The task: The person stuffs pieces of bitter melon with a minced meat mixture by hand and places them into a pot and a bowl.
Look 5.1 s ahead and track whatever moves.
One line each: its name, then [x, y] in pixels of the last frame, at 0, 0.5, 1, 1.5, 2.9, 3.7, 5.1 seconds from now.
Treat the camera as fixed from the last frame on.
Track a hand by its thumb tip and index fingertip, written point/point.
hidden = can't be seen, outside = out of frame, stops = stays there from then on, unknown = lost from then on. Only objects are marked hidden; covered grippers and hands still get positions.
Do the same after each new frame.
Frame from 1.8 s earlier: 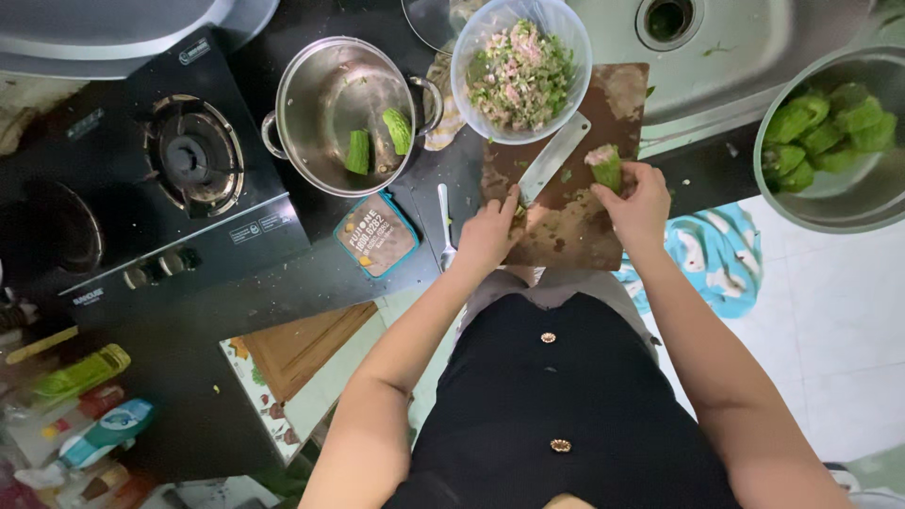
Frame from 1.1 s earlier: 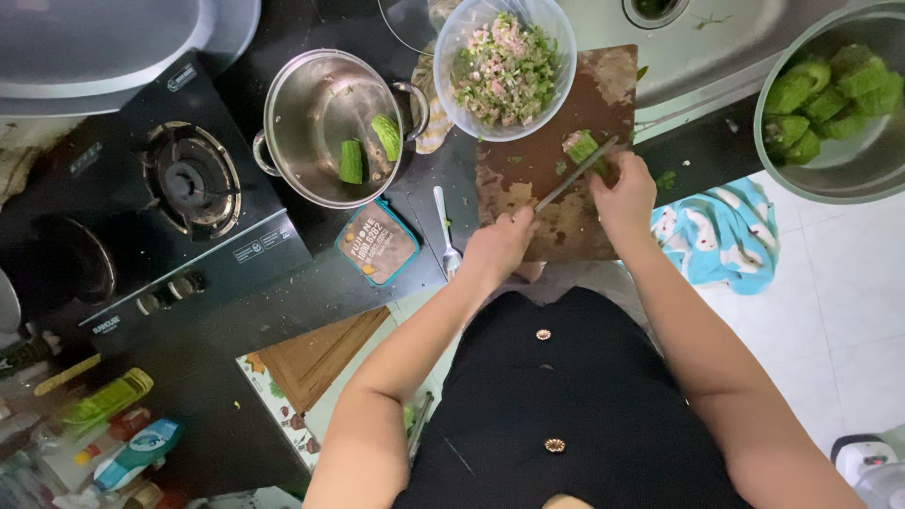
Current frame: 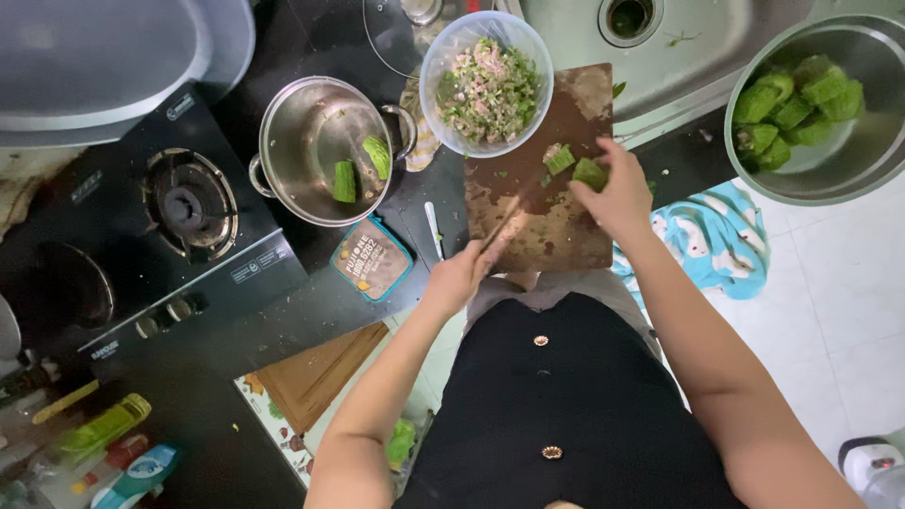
knife with orange wooden handle: [502, 223] [519, 210] [516, 191] [466, 217] stops
bitter melon piece: [580, 168] [578, 154] [901, 140] [795, 161] stops
light green bitter melon piece: [378, 156] [378, 156] [378, 156] hidden [639, 33] [504, 89] [496, 86]
left hand: [487, 258]/[480, 248] [503, 247]/[494, 240] [503, 231]/[492, 195] [366, 177]/[356, 161] [471, 124]/[475, 88] [463, 98]/[460, 82] [455, 122]/[459, 103]
right hand: [574, 187]/[601, 141] [559, 175]/[571, 136] [859, 149]/outside [833, 128]/[845, 123] [617, 68]/[636, 22] [479, 120]/[477, 78] [478, 118]/[464, 77]

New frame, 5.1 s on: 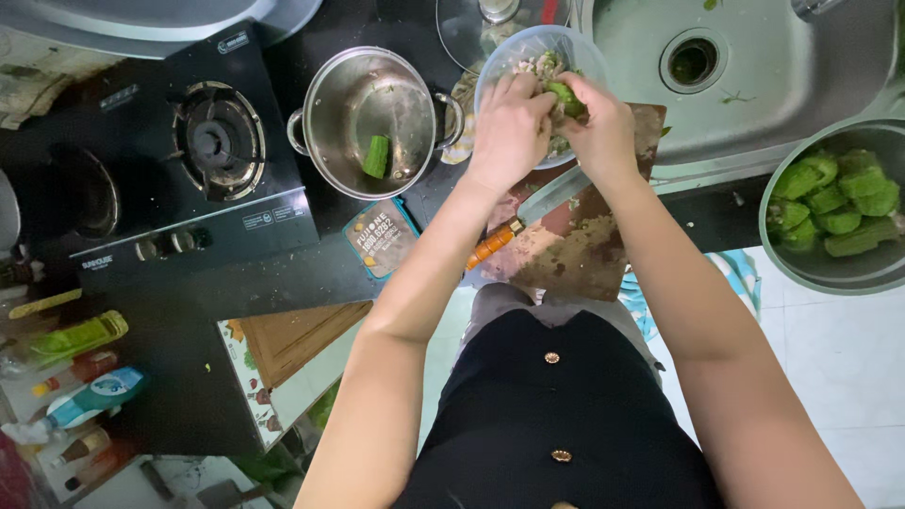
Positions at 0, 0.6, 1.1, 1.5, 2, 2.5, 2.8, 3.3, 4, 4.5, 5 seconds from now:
light green bitter melon piece: [566, 98] [565, 95] [565, 98] [566, 90] [594, 82] [592, 89] [574, 93] [566, 93] [562, 100] [564, 94] [569, 97]
left hand: [539, 117]/[549, 100] [547, 102]/[542, 82] [555, 125]/[553, 111] [552, 117]/[538, 90] [547, 108]/[556, 78] [527, 112]/[530, 104] [550, 96]/[556, 77] [542, 104]/[543, 85] [550, 96]/[528, 71] [542, 98]/[542, 88] [541, 109]/[530, 73]
right hand: [558, 120]/[559, 77] [561, 117]/[561, 73] [568, 115]/[564, 76] [558, 112]/[567, 71] [582, 105]/[597, 60] [583, 112]/[595, 71] [557, 114]/[571, 71] [562, 112]/[562, 69] [548, 121]/[555, 81] [563, 113]/[563, 72] [558, 119]/[565, 79]

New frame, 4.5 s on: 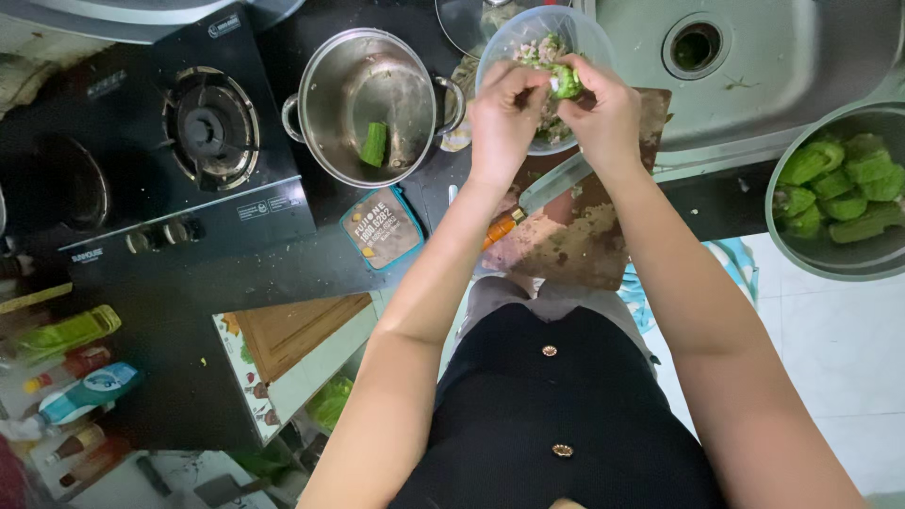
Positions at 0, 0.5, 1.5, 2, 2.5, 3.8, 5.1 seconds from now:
light green bitter melon piece: [566, 82] [571, 84] [562, 97] [567, 93] [591, 75] [571, 90] [587, 82]
left hand: [543, 86]/[544, 75] [542, 97]/[531, 59] [545, 100]/[537, 92] [554, 98]/[552, 81] [547, 103]/[546, 75] [551, 87]/[550, 44] [573, 88]/[573, 63]
right hand: [565, 102]/[565, 58] [559, 107]/[567, 66] [553, 115]/[558, 75] [553, 113]/[559, 70] [579, 101]/[593, 54] [558, 116]/[569, 66] [574, 100]/[587, 62]

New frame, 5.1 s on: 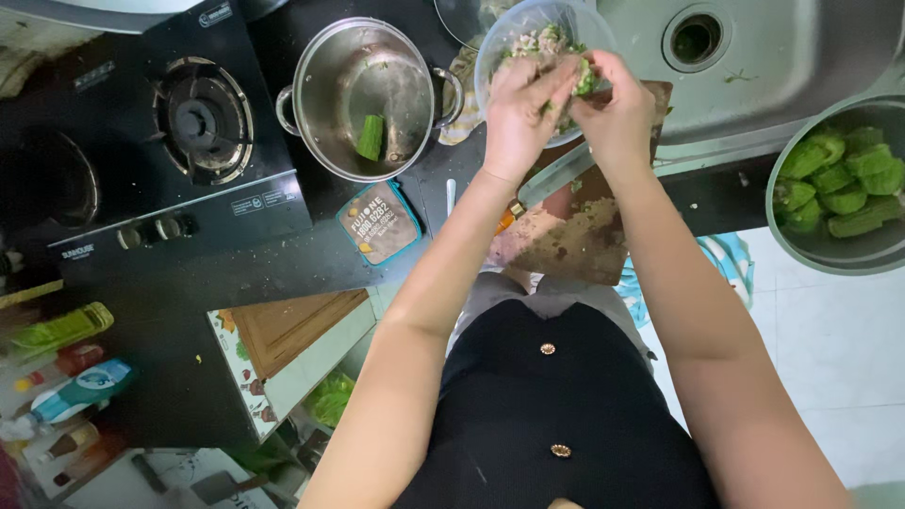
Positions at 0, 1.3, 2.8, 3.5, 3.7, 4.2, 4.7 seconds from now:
knife with orange wooden handle: [534, 194] [563, 178] [623, 195] [557, 221] [549, 211] [598, 211] [749, 209]
light green bitter melon piece: [584, 78] [645, 182] [654, 184] [644, 190] [629, 193] [682, 199] [855, 220]
left hand: [570, 84]/[570, 59] [546, 214]/[559, 180] [593, 212]/[592, 203] [530, 253]/[521, 248] [521, 244]/[511, 242] [564, 239]/[556, 233] [723, 230]/[707, 218]
right hand: [571, 97]/[584, 58] [622, 201]/[650, 173] [627, 204]/[648, 192] [625, 209]/[654, 175] [584, 214]/[613, 166] [613, 214]/[646, 185] [811, 233]/[864, 219]

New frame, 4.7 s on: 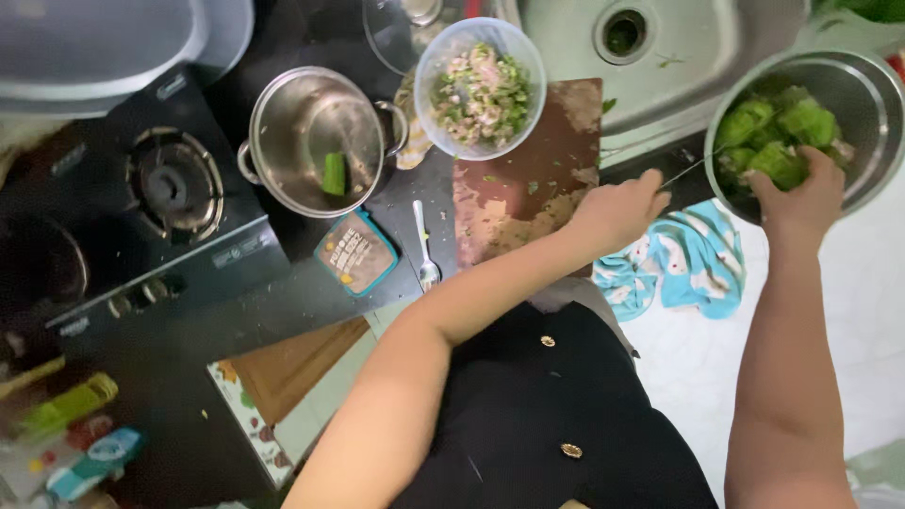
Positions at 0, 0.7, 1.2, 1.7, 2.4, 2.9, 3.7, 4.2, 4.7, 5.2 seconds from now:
knife with orange wooden handle: [676, 177] [470, 208] stops
light green bitter melon piece: [779, 165] [769, 164] [735, 165] stops
dark green bitter melon piece: [334, 174] [334, 174] [294, 143] [540, 182] [508, 113] [476, 96] [475, 94] [480, 101] [484, 94] [486, 91]
left hand: [665, 200]/[649, 192] [404, 187]/[401, 187] [310, 152]/[278, 127] [501, 153]/[500, 101] [444, 113]/[445, 87] [442, 112]/[437, 67] [452, 105]/[446, 97] [462, 105]/[461, 104] [449, 104]/[446, 80] [472, 115]/[464, 89]
right hand: [754, 184]/[798, 160] [793, 158]/[803, 145] [573, 174]/[576, 143] [562, 178]/[547, 164] [512, 141]/[517, 91] [477, 119]/[472, 79] [470, 113]/[473, 74] [478, 122]/[477, 78] [481, 114]/[483, 70] [481, 110]/[481, 70]

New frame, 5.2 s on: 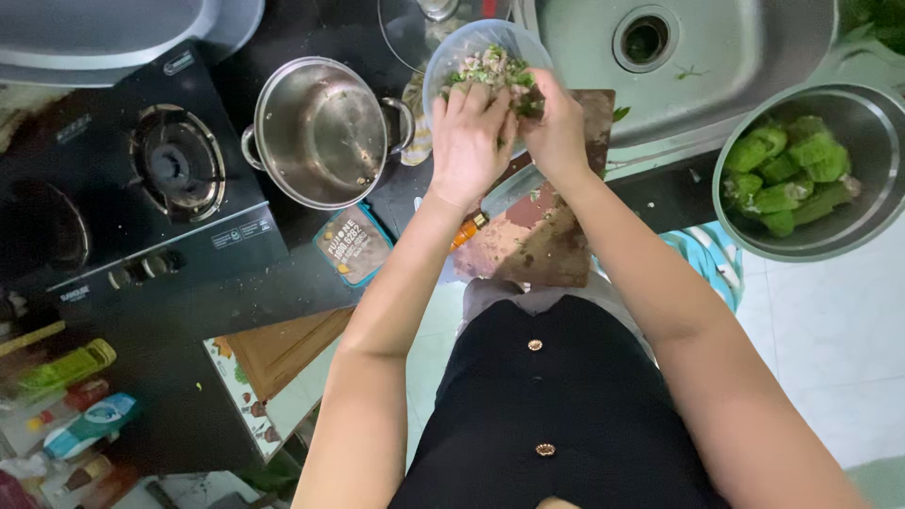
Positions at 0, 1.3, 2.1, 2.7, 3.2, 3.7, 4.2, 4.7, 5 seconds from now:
dark green bitter melon piece: [526, 93] [512, 98] [522, 101] [512, 105] [522, 109] [517, 101] [517, 101] [528, 104] [564, 121]
left hand: [510, 117]/[506, 90] [499, 104]/[495, 89] [498, 117]/[493, 101] [500, 117]/[484, 110] [489, 130]/[503, 87] [496, 118]/[492, 79] [502, 122]/[491, 89] [519, 130]/[513, 101] [501, 138]/[509, 107]
right hand: [517, 112]/[524, 72] [510, 117]/[517, 82] [522, 120]/[525, 81] [510, 128]/[518, 91] [514, 121]/[519, 83] [515, 123]/[522, 80] [511, 124]/[518, 77] [529, 121]/[523, 81] [558, 147]/[576, 104]

